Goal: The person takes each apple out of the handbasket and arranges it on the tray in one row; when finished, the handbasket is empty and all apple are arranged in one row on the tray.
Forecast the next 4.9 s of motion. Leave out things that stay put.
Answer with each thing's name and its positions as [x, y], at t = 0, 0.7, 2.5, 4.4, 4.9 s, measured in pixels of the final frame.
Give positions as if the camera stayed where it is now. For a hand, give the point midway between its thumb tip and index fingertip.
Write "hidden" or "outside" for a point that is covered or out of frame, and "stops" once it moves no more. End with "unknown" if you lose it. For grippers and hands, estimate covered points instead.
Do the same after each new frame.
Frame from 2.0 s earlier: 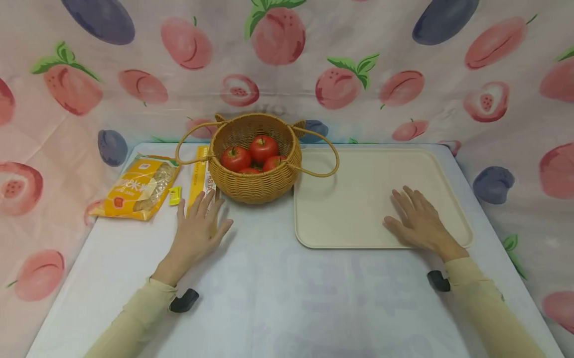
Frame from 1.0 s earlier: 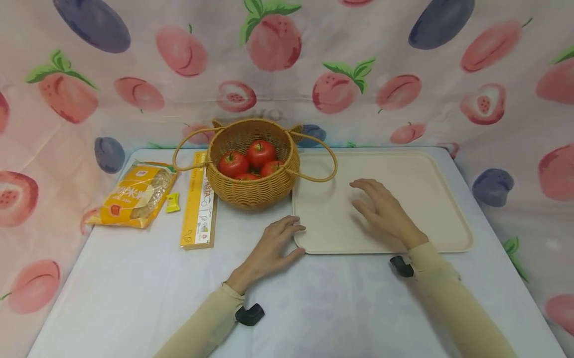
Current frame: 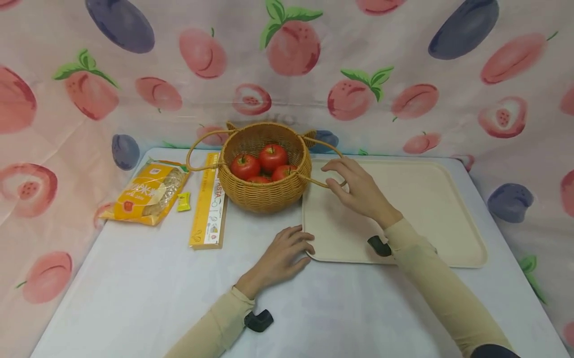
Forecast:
red apple: [284, 174] [284, 174] hidden hidden [272, 169]
right hand: [326, 176] [295, 165] unknown

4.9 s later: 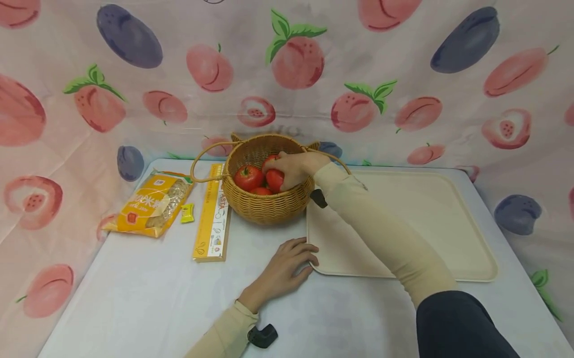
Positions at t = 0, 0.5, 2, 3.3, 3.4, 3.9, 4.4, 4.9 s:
red apple: [276, 179] [278, 176] [289, 166] [331, 185] [335, 188] [350, 194] [361, 199] [369, 199]
right hand: [273, 182] [272, 178] [285, 161] [331, 181] [335, 184] [350, 190] [358, 193] [366, 194]

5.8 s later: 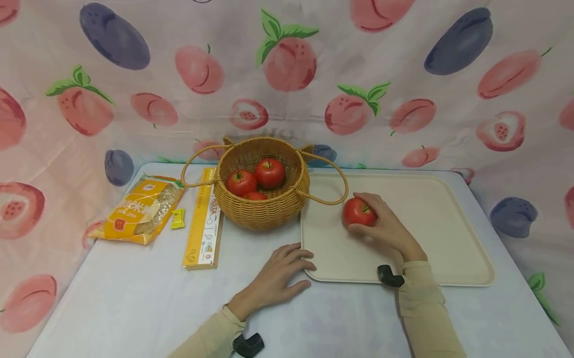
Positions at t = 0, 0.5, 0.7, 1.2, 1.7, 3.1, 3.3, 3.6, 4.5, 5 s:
right hand: [353, 210] [349, 212] [349, 211] [352, 206] [353, 194] [304, 184] [298, 185] [293, 184] [269, 189] [258, 194]

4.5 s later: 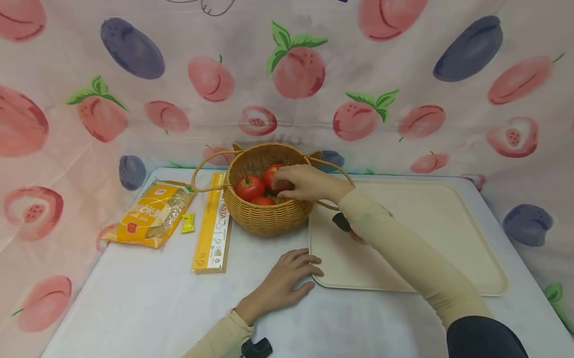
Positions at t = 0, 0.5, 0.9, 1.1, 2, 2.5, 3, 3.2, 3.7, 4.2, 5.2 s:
red apple: [263, 202] [263, 202] [263, 202] [263, 202] [265, 201] [265, 200] [261, 194] [262, 192] [270, 189] [279, 184] [295, 175]
right hand: [278, 193] [266, 199] [261, 203] [258, 203] [262, 207] [261, 208] [256, 197] [258, 194] [263, 189] [272, 181] [292, 171]

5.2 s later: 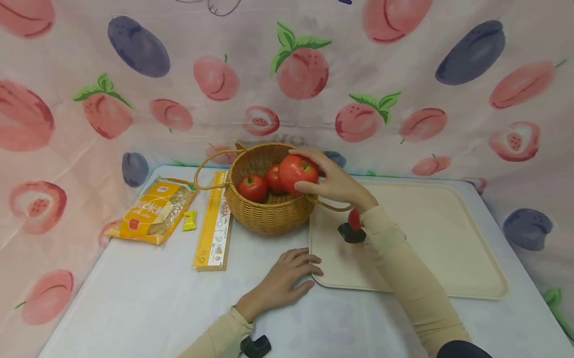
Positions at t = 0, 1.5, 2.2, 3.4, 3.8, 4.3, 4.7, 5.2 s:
red apple: [298, 174] [344, 192] [359, 198] [388, 207] [395, 208] [400, 210] [403, 212] [403, 216]
right hand: [295, 170] [342, 187] [358, 192] [388, 201] [394, 202] [399, 203] [402, 205] [400, 209]

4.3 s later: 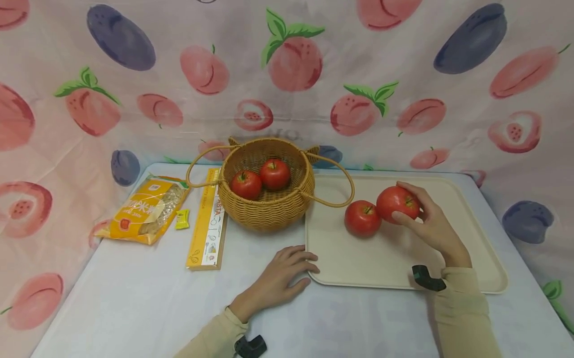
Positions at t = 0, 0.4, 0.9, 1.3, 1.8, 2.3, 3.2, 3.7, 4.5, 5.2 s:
right hand: [397, 199] [400, 200] [398, 204] [397, 206] [394, 209] [395, 207] [394, 208] [394, 207] [370, 198] [340, 190]

